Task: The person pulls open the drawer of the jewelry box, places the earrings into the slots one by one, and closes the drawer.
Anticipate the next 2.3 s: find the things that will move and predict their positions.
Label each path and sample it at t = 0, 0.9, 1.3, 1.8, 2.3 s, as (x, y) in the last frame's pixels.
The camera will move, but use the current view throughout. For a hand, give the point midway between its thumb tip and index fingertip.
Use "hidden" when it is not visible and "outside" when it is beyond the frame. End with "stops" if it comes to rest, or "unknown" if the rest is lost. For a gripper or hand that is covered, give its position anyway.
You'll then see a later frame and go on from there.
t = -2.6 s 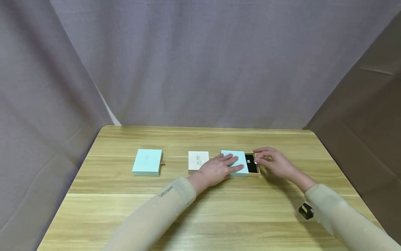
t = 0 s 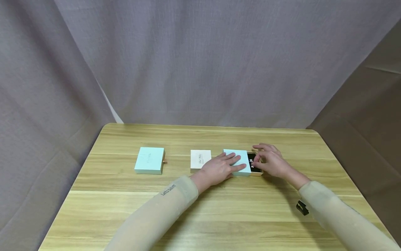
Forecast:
right hand: (260, 165) (268, 161) (267, 164) (263, 163) unknown

